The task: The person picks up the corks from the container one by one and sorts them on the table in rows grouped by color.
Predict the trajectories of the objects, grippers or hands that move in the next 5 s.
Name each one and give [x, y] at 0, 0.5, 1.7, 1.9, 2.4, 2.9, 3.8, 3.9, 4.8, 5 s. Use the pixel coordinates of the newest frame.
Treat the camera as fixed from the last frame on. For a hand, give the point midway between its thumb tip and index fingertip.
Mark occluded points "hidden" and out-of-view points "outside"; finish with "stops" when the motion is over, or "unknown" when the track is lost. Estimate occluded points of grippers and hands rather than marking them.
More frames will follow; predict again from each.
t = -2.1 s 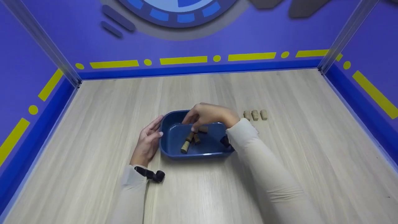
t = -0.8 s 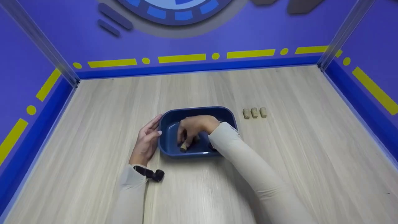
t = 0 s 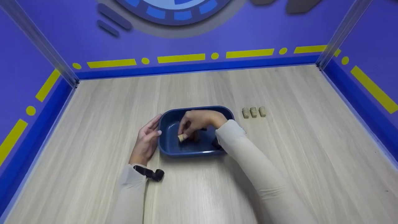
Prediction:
light tan cork: [183, 137] [190, 124] [250, 101] [259, 103] [270, 108] [271, 111] stops
right hand: [184, 139] [189, 124] [250, 105] [261, 106] [271, 110] [272, 114] [271, 110] [269, 108] [241, 103] [234, 105]

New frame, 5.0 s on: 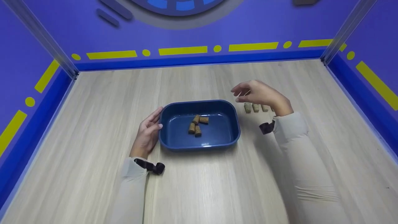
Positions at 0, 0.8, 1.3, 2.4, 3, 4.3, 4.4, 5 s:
dark brown cork: [204, 120] [204, 120] [204, 120] [208, 113] [225, 103] [251, 116] [251, 117] [250, 120]
right hand: [236, 99] [210, 115] [208, 121] [211, 115] [229, 106] [253, 121] stops

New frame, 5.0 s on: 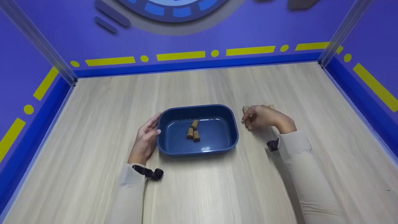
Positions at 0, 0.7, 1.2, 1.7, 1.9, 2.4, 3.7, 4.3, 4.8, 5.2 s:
right hand: [250, 127] [252, 128] [253, 126] [252, 123] [250, 117] [230, 110] [200, 125] [197, 129] [198, 129] [201, 125]

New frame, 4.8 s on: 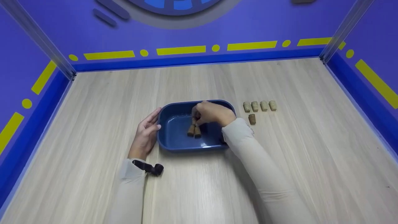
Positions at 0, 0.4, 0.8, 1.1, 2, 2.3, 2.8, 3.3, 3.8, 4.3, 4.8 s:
dark brown cork: [195, 121] [199, 118] [203, 111] [211, 106] [244, 107] [252, 108] [259, 112] [262, 116] [259, 118] stops
right hand: [198, 125] [202, 120] [207, 114] [213, 109] [247, 111] [253, 113] [263, 114] [263, 116] [260, 118] [260, 116] [254, 108]

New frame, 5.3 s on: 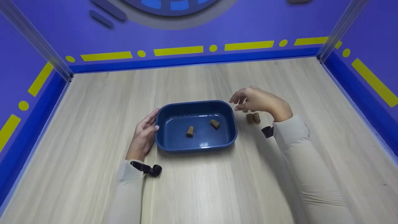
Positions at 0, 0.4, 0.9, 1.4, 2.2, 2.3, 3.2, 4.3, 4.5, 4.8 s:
dark brown cork: [215, 124] [215, 124] [215, 124] [214, 124] [217, 123] [216, 122] [221, 110] [249, 110] [256, 112] [263, 113]
right hand: [236, 109] [222, 114] [217, 121] [217, 125] [221, 128] [221, 127] [222, 114] [252, 111] [256, 110] [263, 111]

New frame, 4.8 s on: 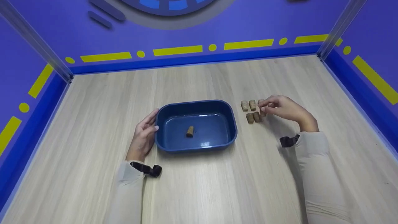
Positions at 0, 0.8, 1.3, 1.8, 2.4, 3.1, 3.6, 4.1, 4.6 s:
right hand: [263, 110] [264, 115] [263, 113] [259, 104] [242, 99] [212, 110] [199, 120] [193, 130] [190, 134]

